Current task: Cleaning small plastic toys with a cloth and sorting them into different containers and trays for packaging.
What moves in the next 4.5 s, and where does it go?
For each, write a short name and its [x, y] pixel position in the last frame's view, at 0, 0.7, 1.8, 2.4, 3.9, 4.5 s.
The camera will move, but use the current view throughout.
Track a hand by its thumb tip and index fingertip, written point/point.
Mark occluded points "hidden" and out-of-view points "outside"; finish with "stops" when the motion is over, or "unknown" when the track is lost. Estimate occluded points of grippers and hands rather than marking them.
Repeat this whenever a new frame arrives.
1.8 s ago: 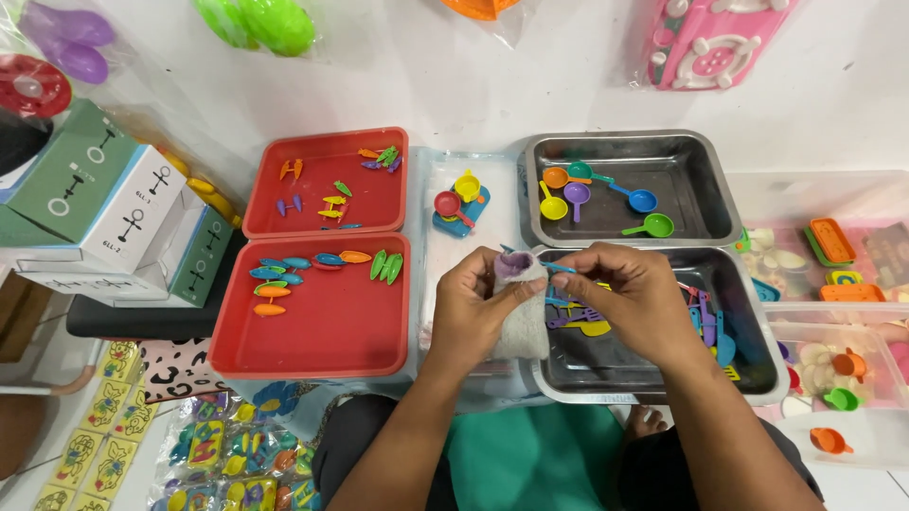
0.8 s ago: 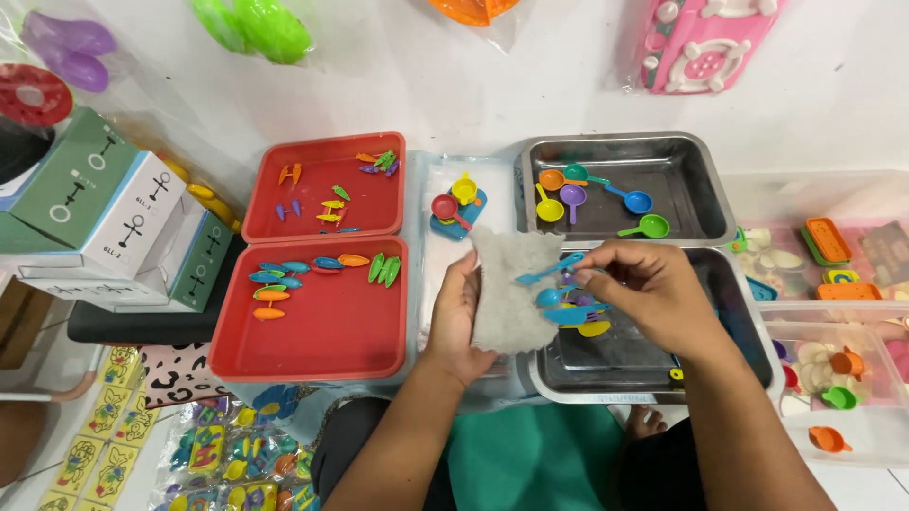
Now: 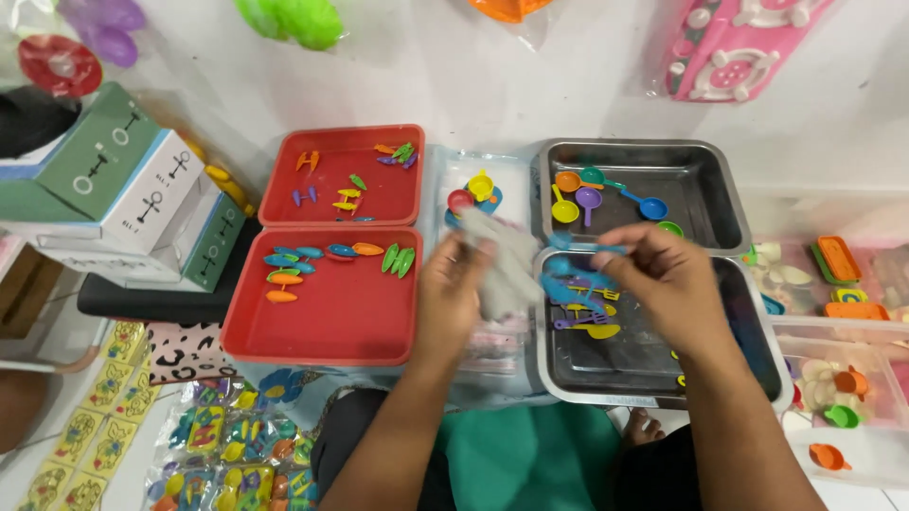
grey cleaning cloth: [503, 267] [457, 262] [345, 235] [512, 285] [589, 239] [602, 216]
blue toy utensil set: [571, 275] [468, 318] [451, 278] [468, 237] stops
yellow toy vegetable pair: [347, 200] [347, 200] [347, 200] [347, 200] [352, 197] [418, 213]
left hand: [494, 243]/[494, 232] [443, 241]/[445, 251] [320, 224]/[335, 213] [514, 277]/[500, 264] [340, 213]/[351, 194] [417, 226]/[418, 208]
right hand: [599, 267]/[601, 241] [525, 262]/[521, 245] [489, 288]/[488, 288] [539, 287]/[539, 270] [603, 238]/[600, 232] [599, 239]/[607, 211]

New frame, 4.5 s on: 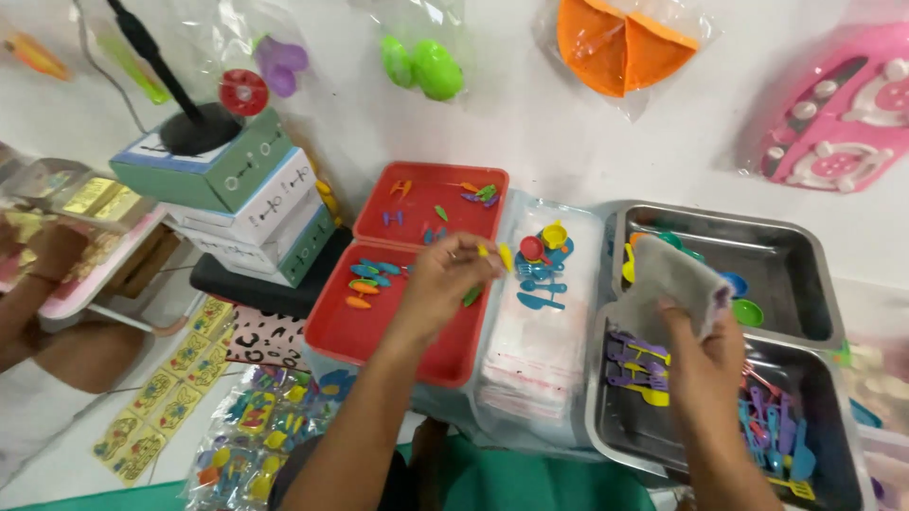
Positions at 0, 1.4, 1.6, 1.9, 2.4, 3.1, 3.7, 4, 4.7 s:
grey cleaning cloth: [673, 290] [585, 358] [594, 353] [590, 365] [601, 358] [586, 360] [584, 364] [587, 360] [579, 334]
yellow toy vegetable pair: [496, 255] [545, 312] [550, 316] [554, 318] [552, 321] [551, 325] [553, 325] [556, 328] [554, 318]
left hand: [491, 267]/[495, 251] [555, 342]/[560, 322] [561, 344]/[563, 321] [564, 346]/[566, 322] [567, 355]/[566, 334] [562, 352]/[562, 327] [563, 347]/[563, 331] [567, 350]/[568, 336] [555, 335]/[554, 326]
right hand: [667, 311]/[679, 285] [595, 349]/[593, 334] [602, 340]/[594, 330] [598, 346]/[591, 335] [596, 342]/[591, 337] [592, 349]/[585, 331] [576, 349]/[579, 349] [575, 347]/[580, 348] [582, 387]/[582, 314]

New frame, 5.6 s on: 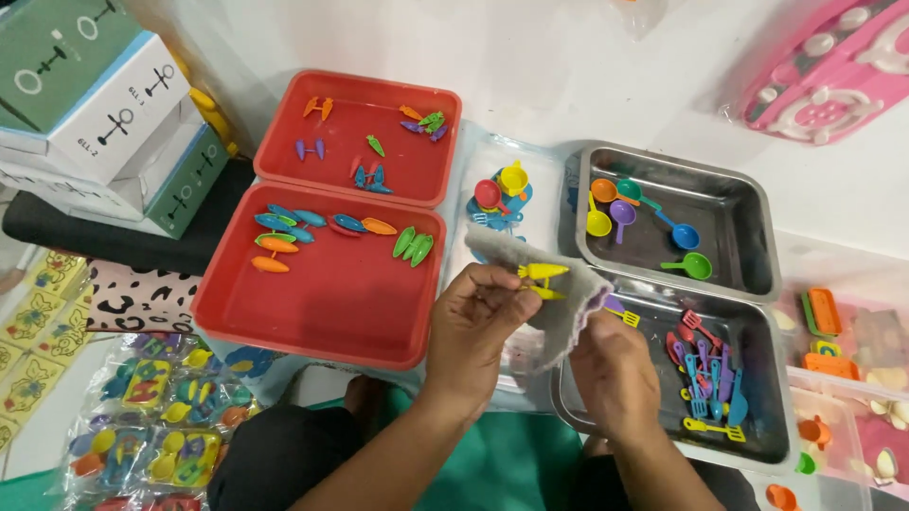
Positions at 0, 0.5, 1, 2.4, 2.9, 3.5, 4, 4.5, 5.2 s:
grey cleaning cloth: [554, 301] [580, 294] [584, 314] [662, 281] [620, 284] [643, 277] [579, 312] [573, 325] [566, 328]
yellow toy vegetable pair: [541, 280] [572, 292] [559, 304] [504, 262] stops
green toy vegetable pair: [411, 246] [411, 246] [411, 246] hidden [401, 238] [519, 269] [565, 299] [571, 304] [562, 297]
left hand: [529, 303]/[515, 286] [555, 330]/[556, 306] [555, 337]/[557, 313] [444, 242]/[454, 242] [391, 251]/[382, 222] [514, 284]/[504, 266] [566, 315]/[558, 296] [554, 317]/[574, 299] [553, 308]/[566, 290]
right hand: [601, 332]/[563, 315] [581, 316]/[575, 276] [573, 335]/[574, 307] [696, 274]/[692, 249] [658, 273]/[652, 245] [707, 279]/[668, 257] [588, 325]/[590, 288] [579, 310]/[562, 298] [574, 314]/[574, 295]

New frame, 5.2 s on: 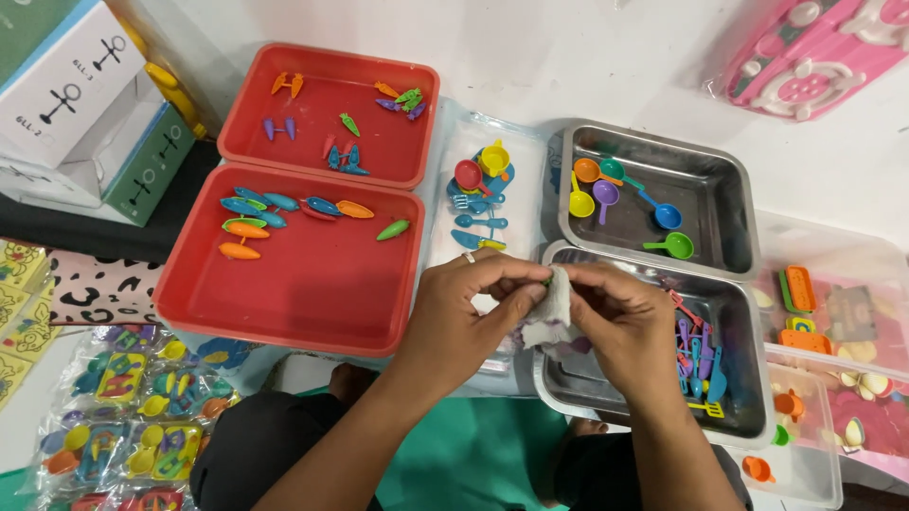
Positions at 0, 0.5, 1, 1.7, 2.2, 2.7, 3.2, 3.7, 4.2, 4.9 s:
grey cleaning cloth: [551, 312] [549, 310] [545, 325] [561, 301] [586, 316] [613, 333] [560, 269] [587, 280] [563, 282] [587, 280]
green toy vegetable pair: [547, 281] hidden hidden hidden hidden hidden [554, 239] [554, 268] [519, 291] [563, 255]
left hand: [536, 293]/[550, 274] [532, 294]/[548, 282] [538, 301]/[540, 264] [536, 292]/[537, 258] unknown
right hand: [559, 298]/[559, 279] [556, 299]/[540, 282] [564, 301]/[540, 290] [563, 297]/[555, 269] [594, 303]/[575, 271] [608, 327]/[601, 308] [576, 296]/[578, 252] [611, 274]/[585, 279] [581, 270]/[559, 284] [607, 255]/[571, 285]

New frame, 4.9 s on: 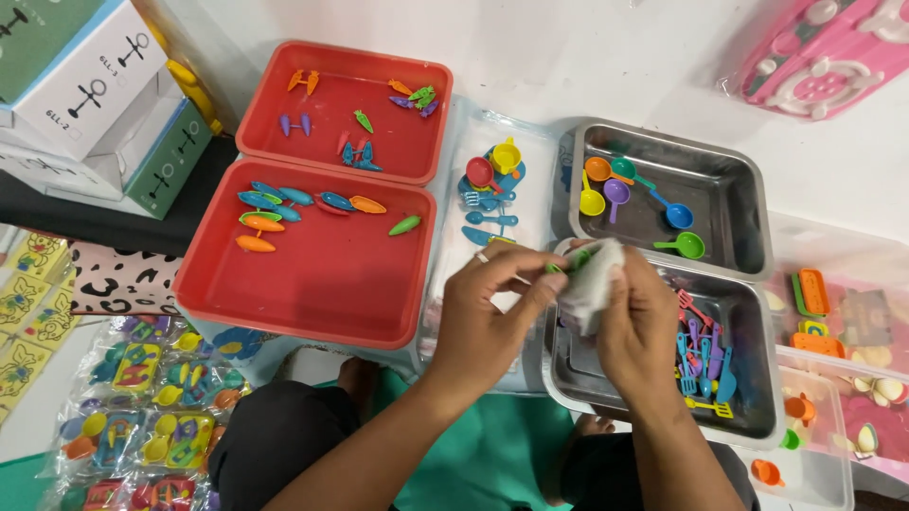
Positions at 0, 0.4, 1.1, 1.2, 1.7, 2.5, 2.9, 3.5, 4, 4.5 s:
grey cleaning cloth: [592, 282] [659, 254] [635, 258] [649, 234] [572, 130] [583, 136] stops
green toy vegetable pair: [571, 263] [542, 265] [495, 268] [499, 257] [518, 236] stops
clear plastic bag: hidden hidden hidden hidden hidden [492, 297] [506, 260] [352, 242] [498, 276] [541, 298]
left hand: [559, 278]/[562, 259] [490, 237]/[492, 227] [505, 270]/[499, 235] [496, 272]/[493, 237] [482, 299]/[492, 286] [477, 261]/[490, 246] [484, 244]/[489, 237] [331, 194]/[339, 161] [476, 241]/[491, 183] [539, 287]/[547, 268]
right hand: [612, 259]/[577, 288] [704, 256]/[643, 235] [666, 245]/[667, 249] [667, 218]/[669, 213] [597, 153]/[630, 116] [511, 279]/[503, 278] [519, 244]/[505, 240] [523, 238]/[496, 191] [521, 310]/[527, 292] [553, 300]/[574, 251]

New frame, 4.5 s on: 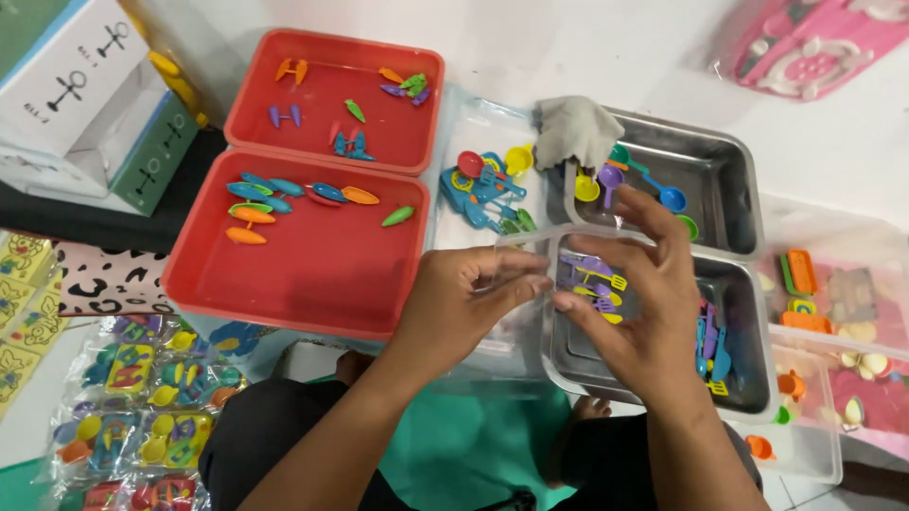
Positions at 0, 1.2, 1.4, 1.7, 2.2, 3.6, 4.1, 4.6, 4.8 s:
clear plastic bag: [537, 298] [464, 320] [457, 329] [456, 331] [455, 321] [515, 342] [520, 336] stops
blue toy stove: [473, 185] [462, 173] [463, 169] [475, 127] [661, 165] [592, 262] [601, 257] [599, 252] [603, 259]
left hand: [535, 288]/[542, 267] [463, 256]/[479, 243] [470, 260]/[482, 247] [476, 269]/[487, 257] [477, 259]/[491, 244] [542, 327]/[544, 310] [544, 326]/[546, 307] stops
right hand: [549, 300]/[570, 250] [458, 191]/[484, 118] [451, 185]/[476, 120] [468, 121]/[489, 80] [717, 146]/[686, 145] [607, 277]/[623, 229] [613, 264]/[625, 214] stops

